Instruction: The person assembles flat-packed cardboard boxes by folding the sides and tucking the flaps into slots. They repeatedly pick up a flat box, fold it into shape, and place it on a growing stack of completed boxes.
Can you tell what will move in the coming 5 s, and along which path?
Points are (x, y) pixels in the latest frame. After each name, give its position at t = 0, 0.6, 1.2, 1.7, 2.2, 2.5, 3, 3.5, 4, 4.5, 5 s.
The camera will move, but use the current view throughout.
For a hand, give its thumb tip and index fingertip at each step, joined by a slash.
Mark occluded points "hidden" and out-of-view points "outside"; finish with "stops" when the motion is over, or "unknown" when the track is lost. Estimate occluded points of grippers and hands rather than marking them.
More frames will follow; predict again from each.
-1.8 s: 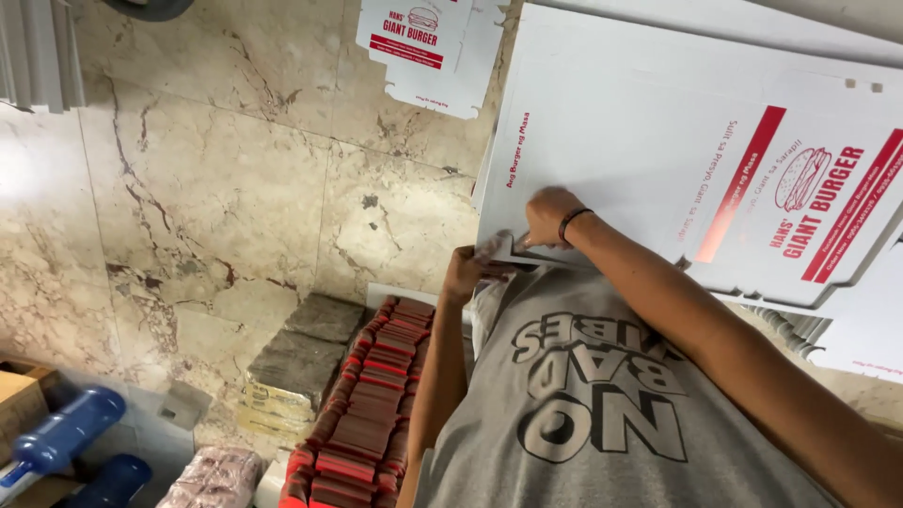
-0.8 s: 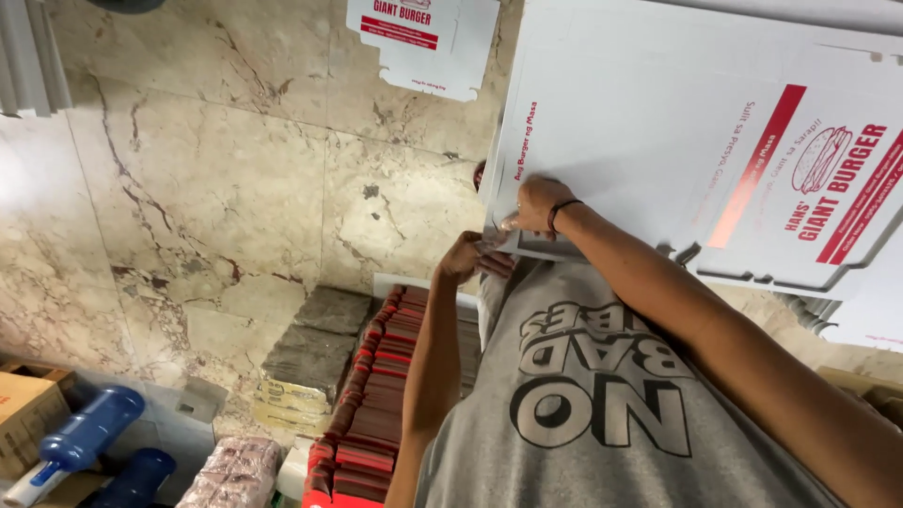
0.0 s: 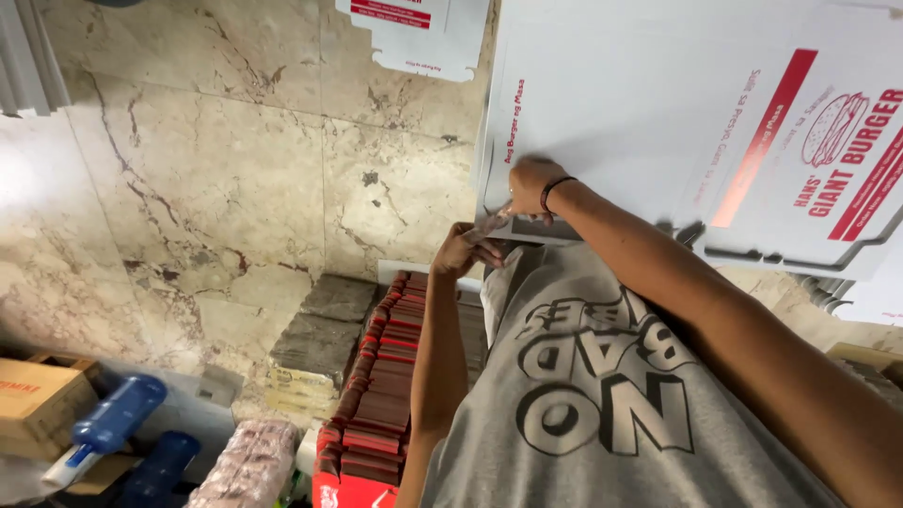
bunch of die-cut white burger box blanks: (705, 120) (711, 124) (703, 122) (691, 127) (728, 126) (717, 131) (736, 160) outside (752, 173) (710, 125) (754, 124)
left hand: (493, 227)/(501, 239) (509, 226)/(506, 248) (488, 228)/(501, 241) (486, 214)/(500, 215) (512, 164)/(502, 147) (775, 44)/outside (832, 55)/(798, 32) outside (548, 181)/(547, 166) (553, 185)/(550, 171) (754, 198)/(759, 188)
right hand: (509, 216)/(531, 220) (513, 211)/(537, 217) (504, 205)/(524, 205) (497, 212)/(514, 197) (605, 268)/(605, 298) (676, 239)/(647, 231) (633, 220)/(620, 217) (742, 298)/(764, 286) outside outside (812, 251)/(782, 256)

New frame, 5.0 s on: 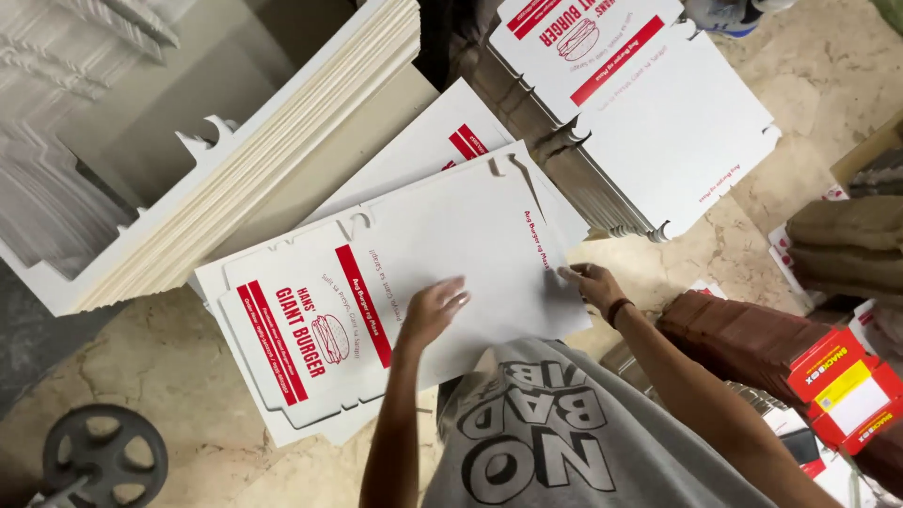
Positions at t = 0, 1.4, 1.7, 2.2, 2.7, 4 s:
bunch of die-cut white burger box blanks: (395, 289) (384, 272) (391, 269) (397, 265) (401, 258) (394, 270)
left hand: (462, 299)/(467, 286) (523, 262)/(518, 213) (552, 287)/(538, 233) (552, 285)/(540, 233) (548, 267)/(534, 223) (523, 263)/(523, 223)
right hand: (561, 263)/(572, 269) (568, 261)/(581, 268) (550, 270)/(567, 268) (569, 268)/(565, 288) (564, 265)/(562, 292) (557, 272)/(557, 298)

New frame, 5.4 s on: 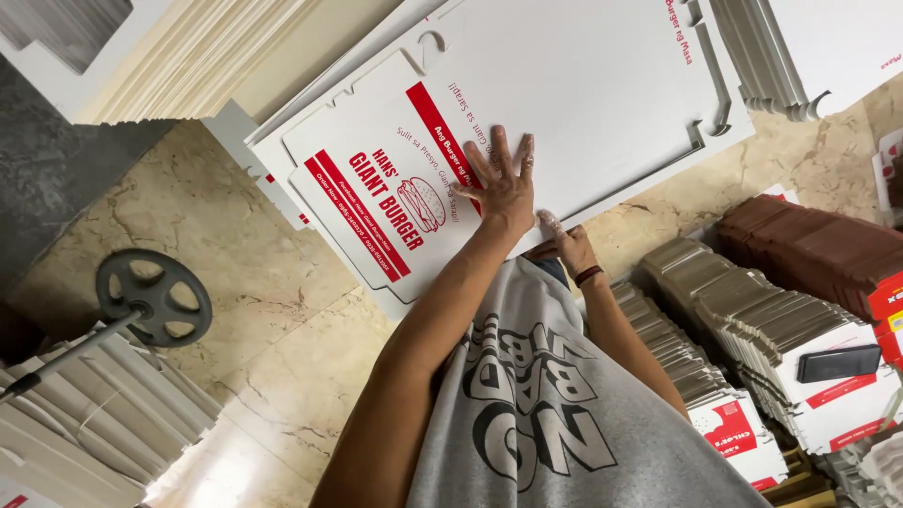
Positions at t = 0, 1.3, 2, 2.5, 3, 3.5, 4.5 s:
bunch of die-cut white burger box blanks: (494, 127) (493, 116) (512, 123) (492, 144) (491, 139) (491, 144) (497, 125)
bunch of white cardboard offcut frames: hidden hidden hidden (493, 143) (493, 134) (490, 138) (530, 126)
left hand: (512, 212)/(529, 139) (498, 208)/(530, 155) (473, 188)/(470, 140) (295, 141)/(277, 120) (285, 139)/(282, 128) (368, 252)/(358, 256) (322, 277)/(328, 291)
right hand: (545, 217)/(536, 231) (522, 223)/(535, 237) (546, 230)/(555, 242) (706, 111)/(721, 100) (711, 122)/(718, 102) (710, 86)/(717, 76) outside

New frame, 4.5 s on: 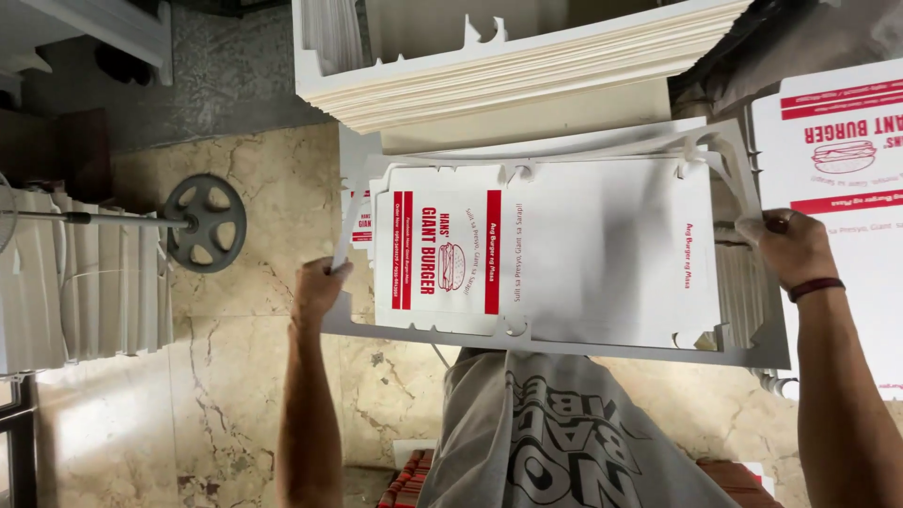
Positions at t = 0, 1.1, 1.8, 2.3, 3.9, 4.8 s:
bunch of white cardboard offcut frames: (550, 254) (542, 222) (534, 231) outside outside outside
left hand: (349, 266)/(346, 278) (220, 224)/(210, 210) (219, 215)/(207, 201) outside outside (365, 110)/(377, 49)
right hand: (740, 222)/(747, 228) outside outside outside outside (669, 55)/(679, 2)

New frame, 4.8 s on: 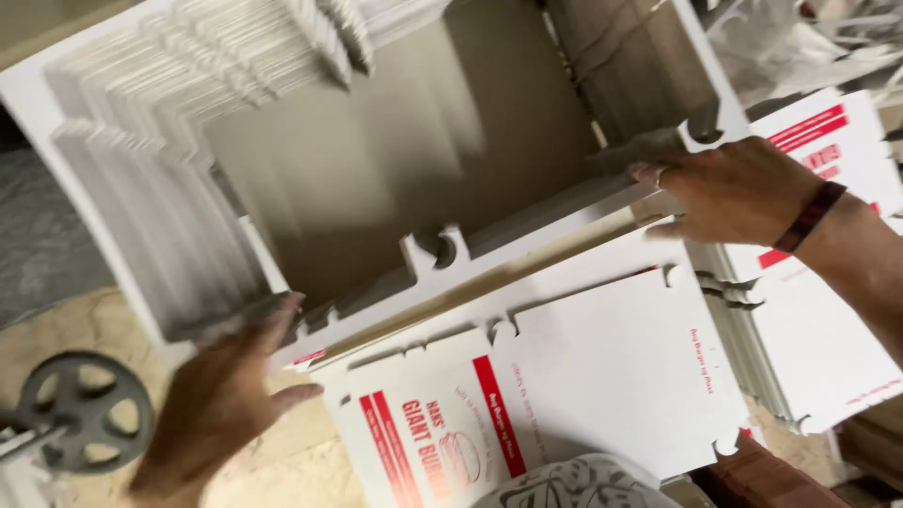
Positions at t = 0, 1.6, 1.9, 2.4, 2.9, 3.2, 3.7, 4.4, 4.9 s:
bunch of die-cut white burger box blanks: (550, 395) (688, 429) outside (807, 264) (806, 263) (827, 271) stops
bunch of white cardboard offcut frames: (374, 127) (358, 103) stops
bunch of rectangular printed burger box sheets: (550, 289) (550, 289) (550, 289) (550, 289) (550, 289) (550, 289) (514, 391) (518, 380) (522, 384)
right hand: (649, 229)/(635, 163) (874, 491)/(867, 506) outside (873, 387)/(859, 399) (863, 398)/(851, 403) (794, 403)/(790, 392) (722, 399)/(723, 389) stops

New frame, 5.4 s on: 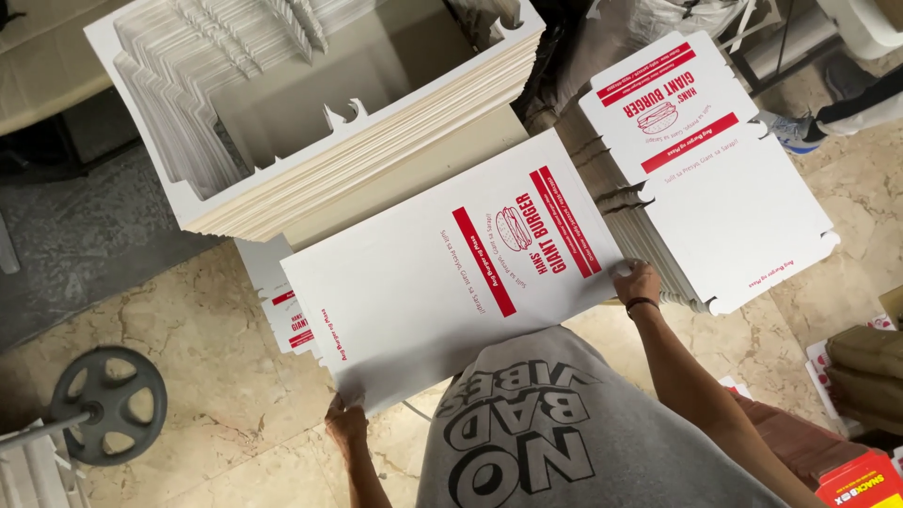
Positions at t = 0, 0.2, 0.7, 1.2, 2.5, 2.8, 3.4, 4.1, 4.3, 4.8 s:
bunch of rectangular printed burger box sheets: (454, 271) (455, 271) (456, 274) (457, 274) (476, 264) (478, 283) (468, 308) (415, 238) (442, 251) (448, 291)
left hand: (358, 400)/(344, 385) (366, 409)/(351, 393) (371, 411)/(358, 395) (368, 417)/(357, 394) (357, 408)/(351, 387) (338, 410)/(329, 394) (294, 450)/(290, 427) (108, 341)/(145, 346) (209, 403)/(232, 385) (379, 399)/(335, 395)
right hand: (613, 270)/(622, 263) (615, 264)/(621, 258) (624, 261)/(630, 258) (609, 246)/(620, 247) (616, 267)/(619, 259) (622, 308)/(619, 308) (670, 277)/(653, 266) (657, 99)/(644, 126) (675, 188)/(666, 188) (638, 286)/(624, 284)

